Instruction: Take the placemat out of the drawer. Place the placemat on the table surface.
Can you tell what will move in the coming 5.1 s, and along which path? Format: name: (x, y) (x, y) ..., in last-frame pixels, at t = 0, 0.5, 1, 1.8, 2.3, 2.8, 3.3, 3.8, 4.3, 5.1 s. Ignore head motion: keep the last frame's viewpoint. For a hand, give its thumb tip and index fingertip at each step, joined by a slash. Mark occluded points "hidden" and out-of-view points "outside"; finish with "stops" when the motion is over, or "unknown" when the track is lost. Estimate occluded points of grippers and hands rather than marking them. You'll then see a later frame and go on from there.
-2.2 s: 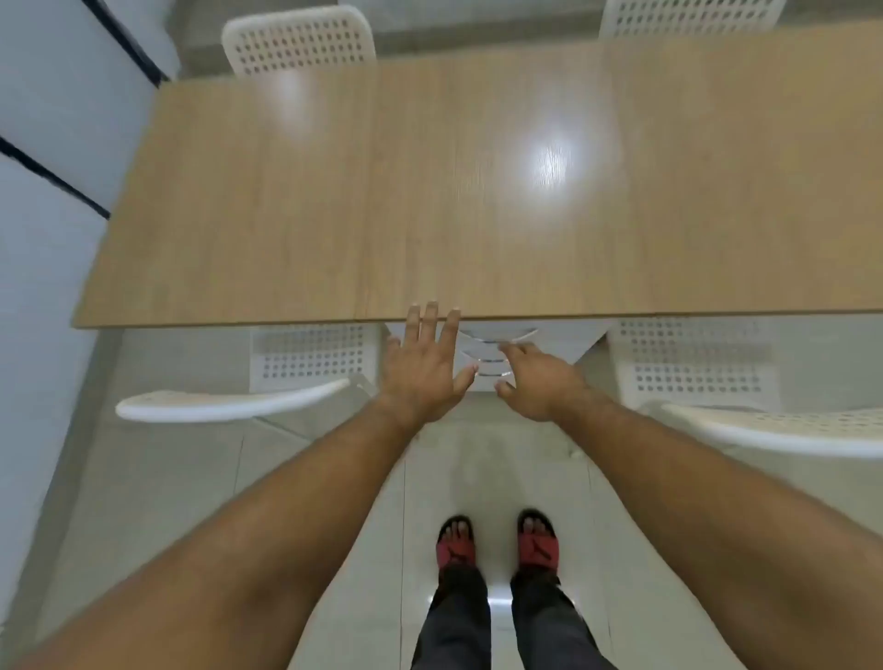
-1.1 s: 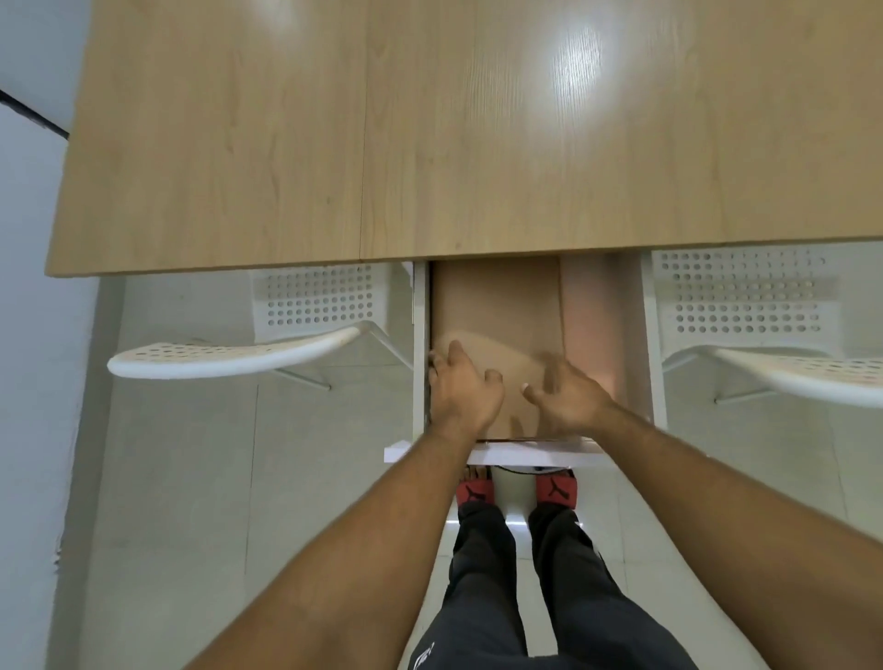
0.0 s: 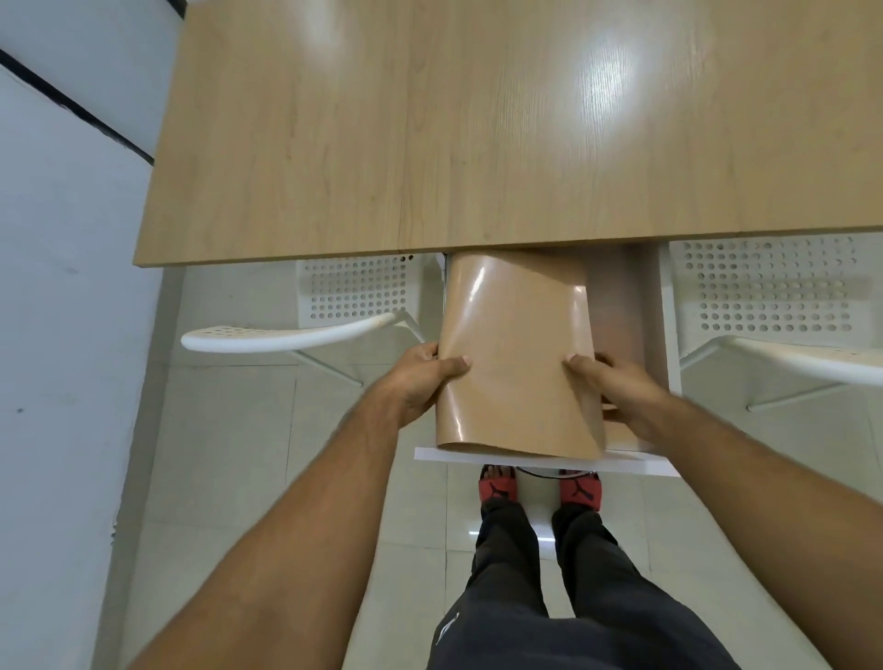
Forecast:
stack of tan placemats: (519, 352) (522, 313) (627, 181) (564, 128) (561, 109) (561, 106) (558, 108) (552, 108) (549, 105) (485, 108)
left hand: (470, 366)/(468, 357) (473, 332)/(463, 325) (541, 245)/(520, 173) (482, 113)/(479, 124) (613, 192)/(591, 163) (604, 189)/(591, 156) (617, 171)/(599, 146) (619, 166)/(602, 147) (592, 146)/(596, 159) (621, 138)/(608, 146)
right hand: (566, 356)/(580, 357) (596, 315)/(585, 303) (681, 165)/(683, 138) (640, 176)/(649, 151) (612, 184)/(602, 165) (615, 169)/(609, 153) (620, 160)/(609, 140) (617, 161)/(600, 148) (621, 170)/(614, 156) (647, 174)/(634, 178)

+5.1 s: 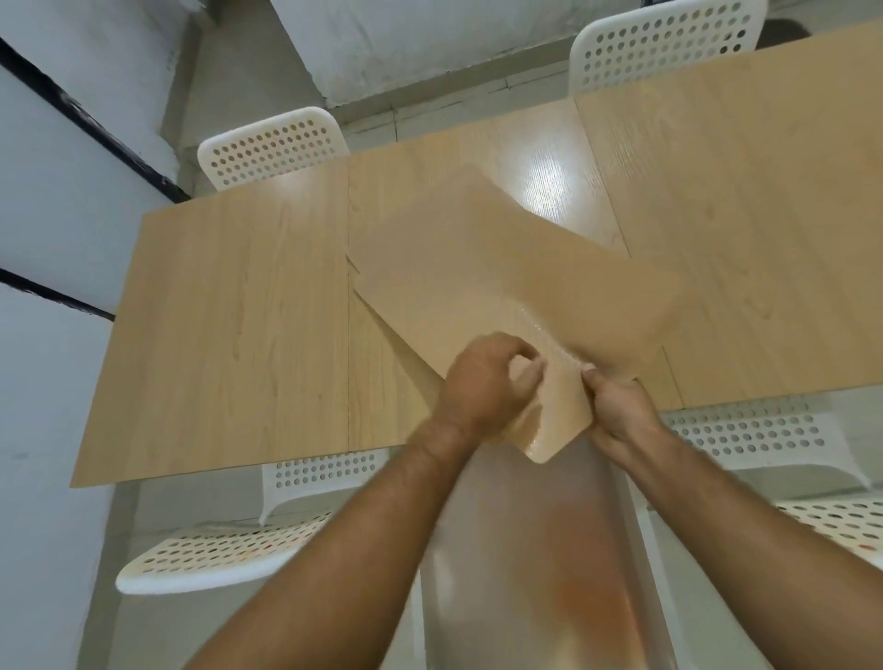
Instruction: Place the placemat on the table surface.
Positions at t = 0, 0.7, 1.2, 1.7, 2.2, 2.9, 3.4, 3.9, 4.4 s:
tan placemat: (517, 311) (471, 409) (822, 502) outside outside outside outside outside outside
left hand: (543, 361)/(534, 360) (269, 389)/(268, 408) (538, 462)/(525, 511) (826, 355)/(837, 341) (820, 258)/(809, 227) (780, 300)/(711, 278) (818, 299)/(737, 275) (827, 298)/(742, 272) (834, 302)/(745, 274)
right hand: (580, 368)/(569, 365) (624, 377)/(603, 370) outside outside outside outside outside outside outside

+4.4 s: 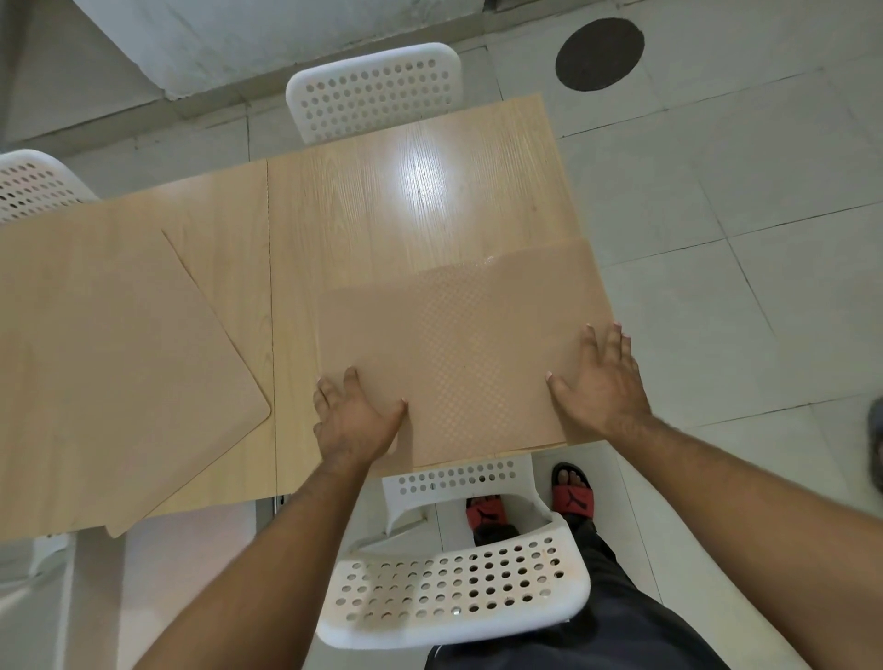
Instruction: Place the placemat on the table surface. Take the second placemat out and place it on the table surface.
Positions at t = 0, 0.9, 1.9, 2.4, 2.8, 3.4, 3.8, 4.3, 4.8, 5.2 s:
tan placemat: (466, 359) (470, 376) (463, 370) (500, 368) (520, 369) (475, 381) (476, 369) (486, 324) stops
left hand: (402, 397)/(345, 367) (517, 370)/(497, 328) (395, 369)/(359, 340) (396, 371)/(358, 338) (390, 316)/(358, 286) (397, 316)/(363, 286) (422, 327)/(382, 294) (353, 464)/(308, 433) (119, 588)/(89, 572) (88, 568)/(90, 551)
right hand: (553, 369)/(595, 323) (517, 294)/(539, 251) (527, 377)/(545, 330) (417, 339)/(428, 296) (412, 339)/(423, 295) (492, 302)/(507, 263) (508, 316)/(522, 267) (365, 444)/(360, 380) (160, 553)/(166, 492) (119, 547)/(116, 501)

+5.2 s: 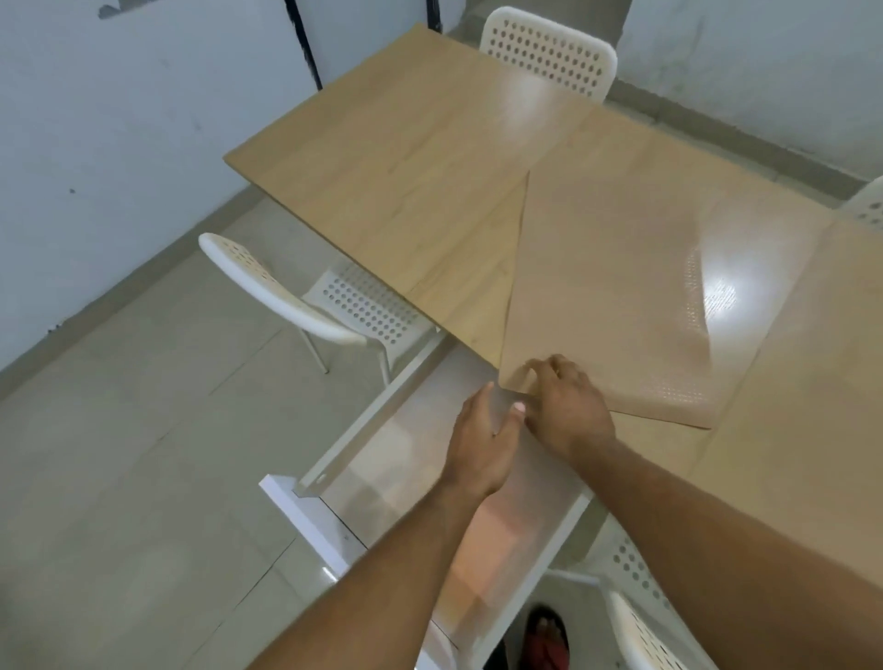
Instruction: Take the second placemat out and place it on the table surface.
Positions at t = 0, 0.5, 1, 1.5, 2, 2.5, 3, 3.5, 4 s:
stack of tan placemats: (610, 293) (606, 292) (609, 296) (529, 181) stops
tan placemat: hidden hidden hidden (642, 322) (568, 393) (344, 494) outside (40, 283) (175, 139)
left hand: (516, 405)/(490, 382) (498, 379)/(498, 375) (542, 359)/(544, 386) (620, 470)/(619, 493) (467, 332)/(401, 294) (129, 493)/(126, 505) outside outside (50, 78)/(60, 71)
right hand: (517, 404)/(532, 364) (515, 376)/(518, 370) (537, 381)/(537, 379) (666, 417)/(649, 413) (683, 450)/(665, 440) (507, 488)/(495, 470) (133, 441)/(200, 413) (183, 275)/(205, 265) (277, 159)/(308, 159)

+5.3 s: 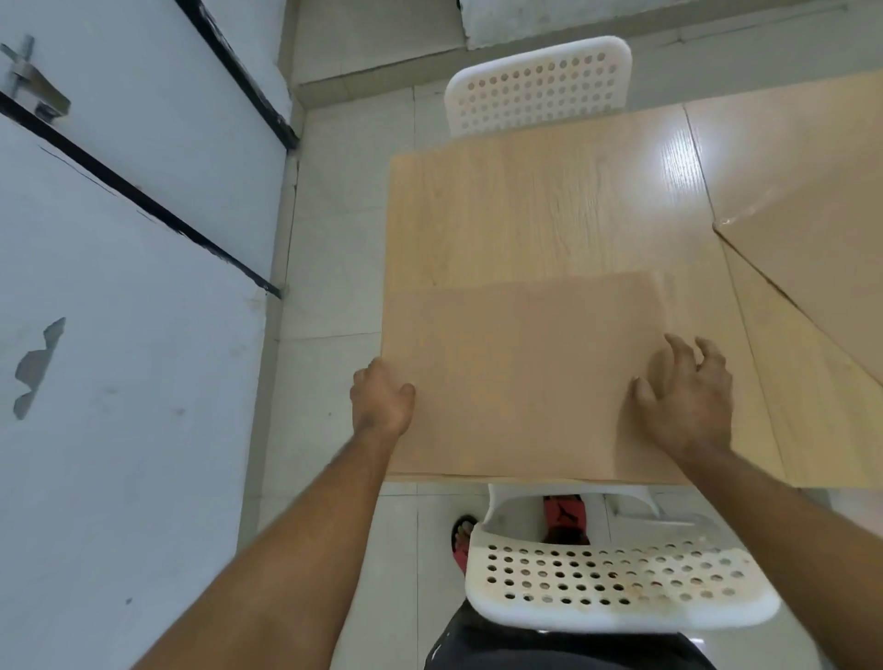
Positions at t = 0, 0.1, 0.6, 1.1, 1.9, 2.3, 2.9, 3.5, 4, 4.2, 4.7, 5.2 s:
left hand: (408, 383)/(382, 362) (415, 390)/(390, 376) (411, 401)/(392, 387) (408, 401)/(391, 387) (411, 403)/(393, 389) (422, 384)/(401, 367) (568, 392)/(552, 353) (464, 407)/(443, 362) (466, 408)/(444, 365) (467, 393)/(444, 349) (459, 341)/(448, 308) (459, 340)/(446, 306)
right hand: (639, 381)/(675, 340) (620, 386)/(655, 348) (596, 398)/(629, 354) (594, 396)/(626, 351) (594, 397)/(626, 352) (592, 367)/(624, 323) (589, 366)/(621, 323) (588, 403)/(616, 356) (472, 368)/(489, 323) (472, 368)/(487, 324) (473, 364)/(481, 323) (551, 330)/(576, 291)

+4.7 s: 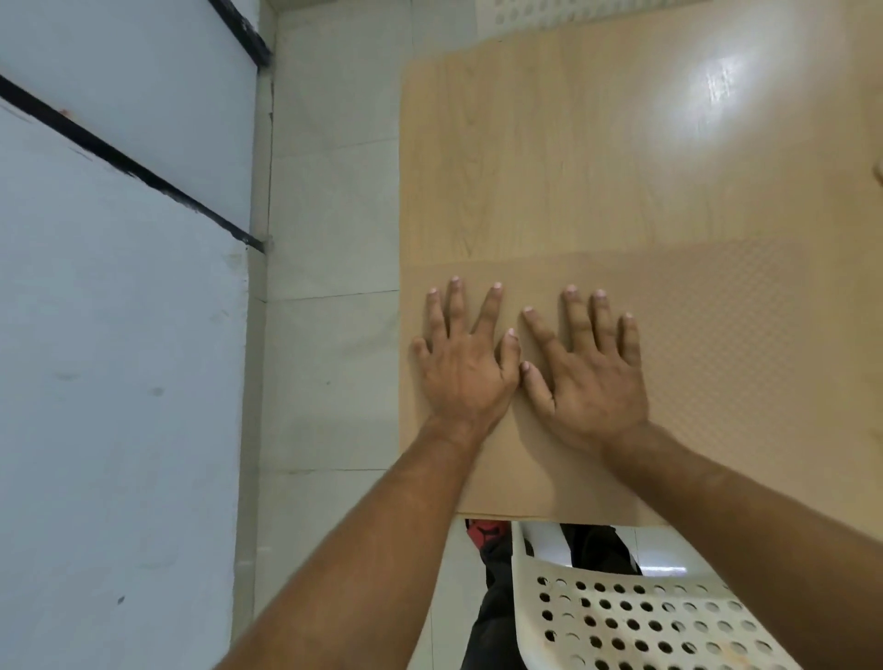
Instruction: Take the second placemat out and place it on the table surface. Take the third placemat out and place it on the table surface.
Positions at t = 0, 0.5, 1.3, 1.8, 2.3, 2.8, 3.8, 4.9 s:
tan placemat: (607, 384) (590, 384) (589, 381) (572, 362) stops
left hand: (507, 333)/(491, 286) (508, 331)/(489, 284) (512, 352)/(463, 302) (662, 416)/(614, 338) outside outside outside outside
right hand: (528, 364)/(537, 308) (638, 321)/(673, 264) (691, 355)/(737, 290) (729, 406)/(789, 322) outside outside outside outside

